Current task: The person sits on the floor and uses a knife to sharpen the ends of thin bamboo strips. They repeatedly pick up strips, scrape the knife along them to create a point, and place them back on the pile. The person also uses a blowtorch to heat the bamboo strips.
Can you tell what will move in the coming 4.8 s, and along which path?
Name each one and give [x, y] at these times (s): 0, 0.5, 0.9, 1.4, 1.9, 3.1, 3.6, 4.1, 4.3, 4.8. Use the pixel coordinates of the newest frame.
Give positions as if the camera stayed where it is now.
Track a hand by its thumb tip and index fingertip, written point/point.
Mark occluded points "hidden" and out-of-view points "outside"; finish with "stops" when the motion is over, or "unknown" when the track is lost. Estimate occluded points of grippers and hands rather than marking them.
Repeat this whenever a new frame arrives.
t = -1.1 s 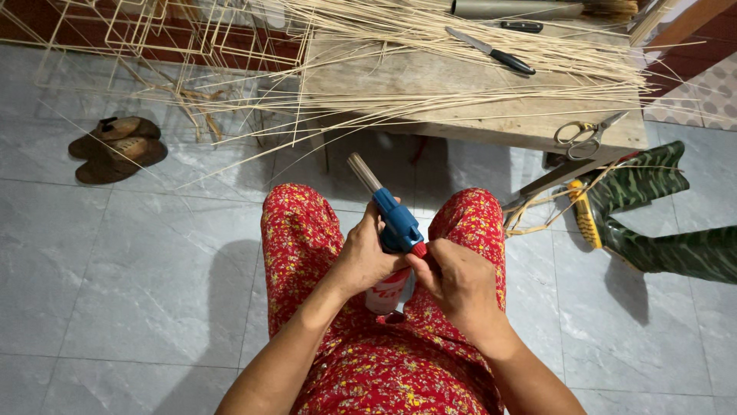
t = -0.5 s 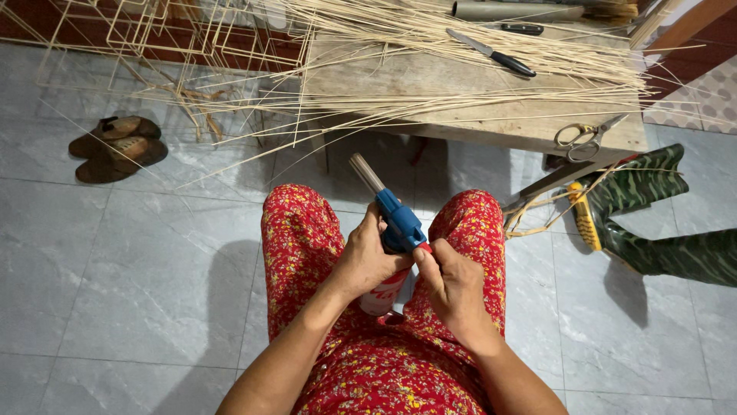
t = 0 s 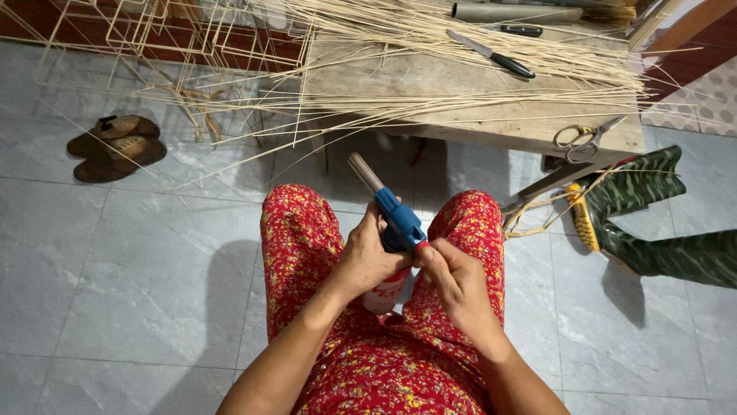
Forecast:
blue blowtorch with gas canister: [398, 236] [400, 234] [398, 234] [399, 241] [400, 240] [402, 241] [417, 241] [427, 230] [428, 227] [429, 251]
left hand: [420, 255]/[393, 199] [424, 253]/[393, 197] [421, 252]/[393, 196] [417, 258]/[401, 208] [414, 261]/[398, 193] [423, 259]/[393, 182] [430, 272]/[398, 189] [422, 288]/[417, 234] [422, 285]/[412, 234] [417, 308]/[434, 262]
right hand: [428, 250]/[422, 269] [419, 254]/[429, 264] [410, 256]/[433, 263] [412, 261]/[429, 273] [411, 263]/[428, 275] [427, 258]/[423, 272] [406, 249]/[417, 222] [428, 242]/[429, 218] [428, 239]/[429, 214] [428, 273]/[409, 214]

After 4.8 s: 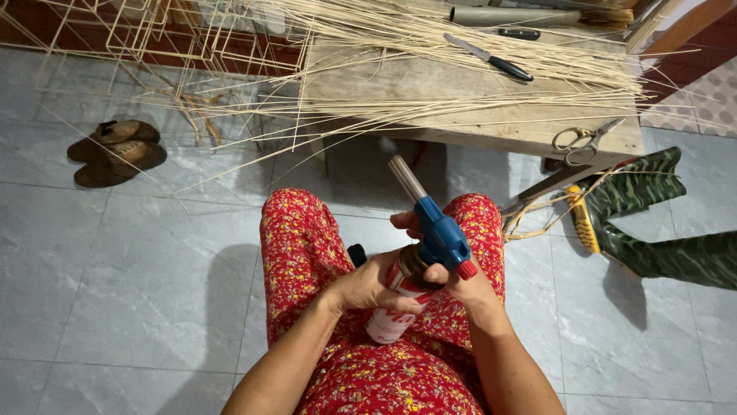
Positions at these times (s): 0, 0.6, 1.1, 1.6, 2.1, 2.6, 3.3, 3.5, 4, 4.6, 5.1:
blue blowtorch with gas canister: [428, 252] [430, 252] [430, 252] [431, 249] [422, 246] [419, 240] [422, 241] [422, 241] [422, 241] [431, 247] [433, 250]
left hand: [417, 310]/[434, 263] [410, 308]/[428, 263] [410, 311]/[427, 265] [408, 307]/[428, 261] [422, 292]/[418, 220] [424, 276]/[401, 200] [432, 276]/[409, 197] [433, 276]/[409, 199] [433, 277]/[409, 199] [439, 285]/[415, 203] [442, 289]/[419, 205]
right hand: [428, 276]/[408, 216] [412, 266]/[409, 225] [413, 267]/[410, 217] [411, 263]/[411, 224] [398, 267]/[412, 213] [443, 269]/[456, 265] [444, 260]/[457, 273] [445, 259]/[456, 273] [444, 260]/[456, 274] [456, 272]/[463, 285] [461, 272]/[464, 281]

